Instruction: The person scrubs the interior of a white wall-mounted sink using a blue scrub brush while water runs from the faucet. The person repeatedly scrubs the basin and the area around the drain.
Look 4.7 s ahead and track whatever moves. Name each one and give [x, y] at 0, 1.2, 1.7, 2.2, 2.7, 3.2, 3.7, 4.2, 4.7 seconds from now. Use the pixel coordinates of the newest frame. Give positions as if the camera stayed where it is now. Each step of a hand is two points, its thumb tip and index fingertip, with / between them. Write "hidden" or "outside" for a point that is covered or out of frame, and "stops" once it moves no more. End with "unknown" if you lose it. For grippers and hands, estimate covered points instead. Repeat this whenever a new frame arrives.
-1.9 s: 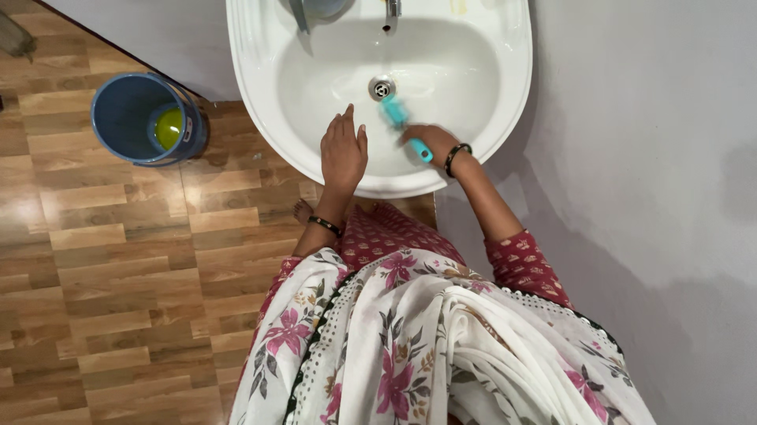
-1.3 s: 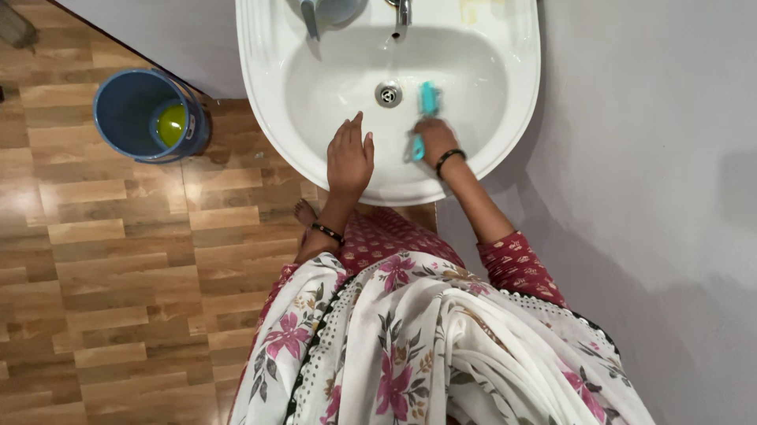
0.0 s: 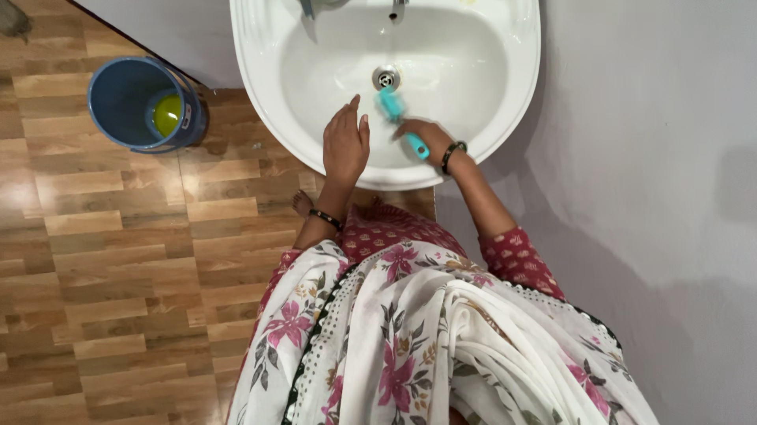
turquoise scrub brush: [403, 124] [394, 134] [416, 110] [374, 95] [394, 131] [420, 112] [441, 107] [433, 112] [405, 119]
left hand: [364, 117]/[355, 98] [362, 115]/[352, 95] [364, 119]/[354, 100] [363, 122]/[353, 97] [366, 122]/[355, 101] [366, 128]/[357, 123] [366, 136]/[357, 134] [371, 125]/[361, 119] [364, 121]/[361, 117]
right hand: [420, 146]/[397, 134] [407, 150]/[393, 141] [424, 136]/[410, 119] [384, 123]/[370, 108] [414, 153]/[391, 140] [429, 140]/[412, 124] [437, 139]/[423, 123] [432, 136]/[423, 119] [409, 141]/[399, 135]

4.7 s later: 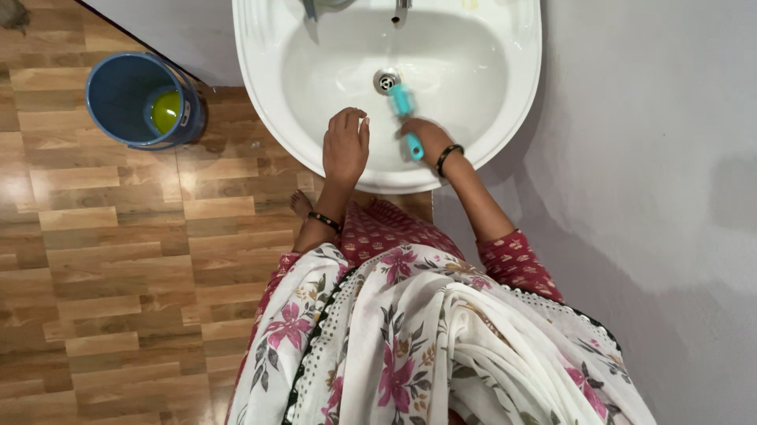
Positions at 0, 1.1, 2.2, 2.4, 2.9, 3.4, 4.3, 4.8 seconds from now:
turquoise scrub brush: [407, 120] [379, 154] [432, 122] [404, 136] [415, 121] [435, 108] [434, 104] [431, 99]
left hand: [366, 122]/[363, 117] [365, 122]/[355, 104] [361, 115]/[353, 100] [362, 116]/[353, 101] [364, 120]/[357, 103] stops
right hand: [410, 142]/[400, 136] [386, 163]/[375, 165] [431, 145]/[428, 134] [406, 151]/[402, 151] [423, 142]/[412, 135] [435, 140]/[420, 125] [429, 133]/[419, 118] [425, 116]/[420, 103]

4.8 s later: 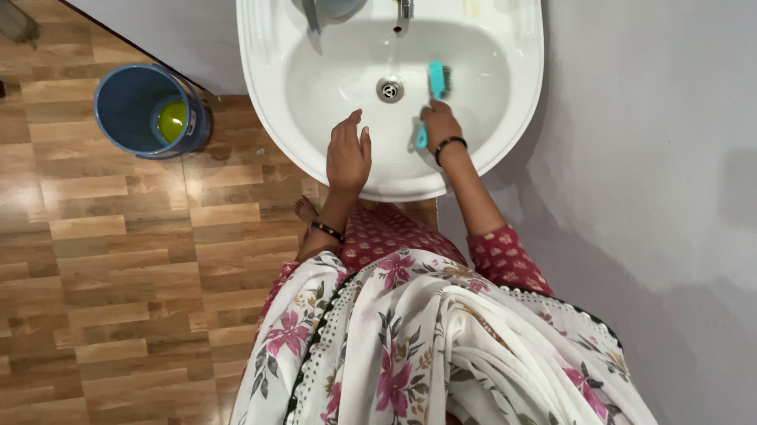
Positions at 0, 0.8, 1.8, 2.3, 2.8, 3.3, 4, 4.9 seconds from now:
turquoise scrub brush: [432, 105] [394, 139] [429, 116] [419, 122] [393, 138] [382, 151] [413, 126] [396, 130]
left hand: [367, 129]/[359, 112] [365, 117]/[358, 102] [361, 116]/[354, 90] stops
right hand: [426, 121]/[421, 109] [411, 159]/[389, 148] [428, 148]/[414, 136] [418, 143]/[408, 131] [406, 162]/[393, 150] [402, 167]/[383, 158] [414, 151]/[401, 137] [410, 158]/[394, 144]

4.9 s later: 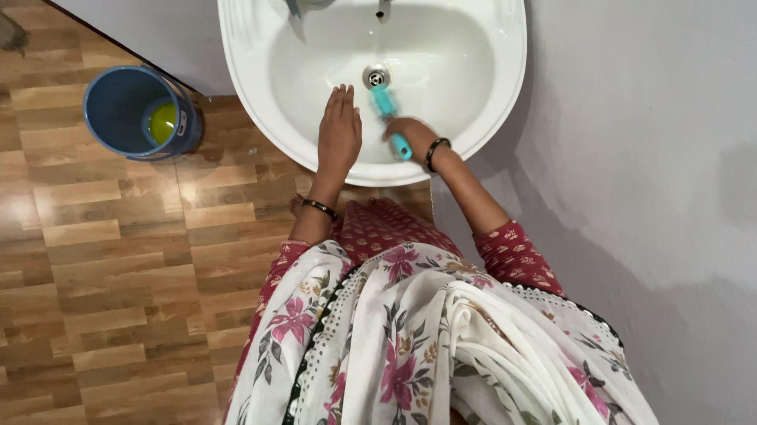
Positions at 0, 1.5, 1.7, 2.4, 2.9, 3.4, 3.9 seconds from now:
turquoise scrub brush: [392, 123] [384, 144] [420, 109] [376, 148] [378, 141] [392, 132] [412, 113]
right hand: [407, 150]/[390, 138] [402, 161]/[383, 153] [422, 136]/[409, 121] [394, 163]/[376, 157] [404, 164]/[380, 153] [405, 159]/[389, 146] [417, 143]/[403, 127]

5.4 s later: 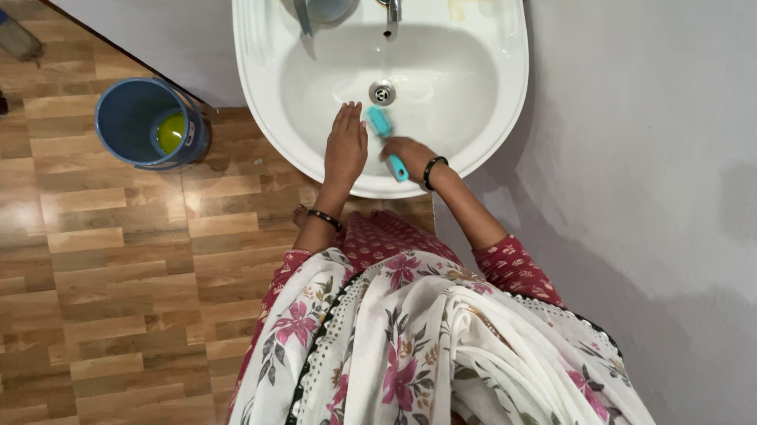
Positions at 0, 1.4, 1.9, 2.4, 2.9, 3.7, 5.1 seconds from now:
turquoise scrub brush: [389, 143] [385, 153] [396, 138] [406, 128] [417, 120] [399, 132] [391, 145]
left hand: [362, 124]/[358, 105] [364, 126]/[358, 107] [364, 124]/[359, 106] [364, 122]/[359, 103] [360, 117]/[354, 98] [367, 129]/[363, 109] [377, 169]/[389, 163]
right hand: [400, 163]/[388, 156] [406, 169]/[384, 160] [409, 162]/[392, 150] [421, 161]/[403, 145] [420, 146]/[408, 136] [410, 156]/[393, 146] [458, 110]/[452, 102]

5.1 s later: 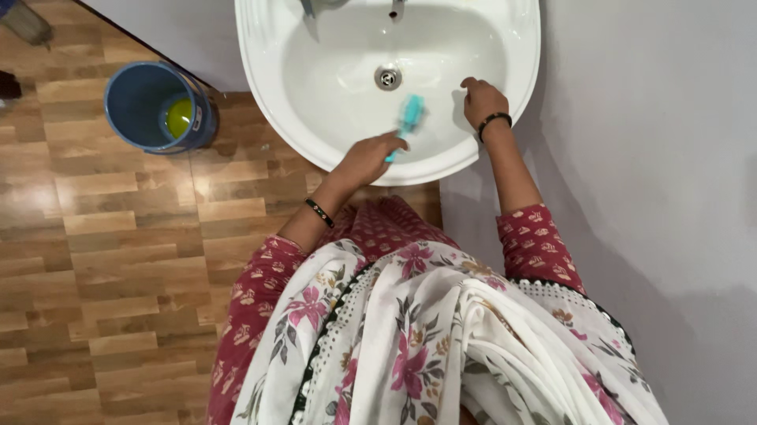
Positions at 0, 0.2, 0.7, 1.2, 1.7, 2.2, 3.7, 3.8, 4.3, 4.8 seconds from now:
turquoise scrub brush: [402, 131] [368, 108] [419, 135] [386, 109] [390, 99] [437, 124] [412, 138] [400, 131] [358, 103] [386, 121]
left hand: [388, 156]/[400, 150] [375, 139]/[381, 132] [401, 167]/[414, 159] [391, 138]/[394, 134] [394, 130]/[401, 121] [416, 156]/[432, 150] [402, 164]/[416, 157] [389, 159]/[405, 151] [369, 135]/[372, 127] [401, 144]/[394, 134]

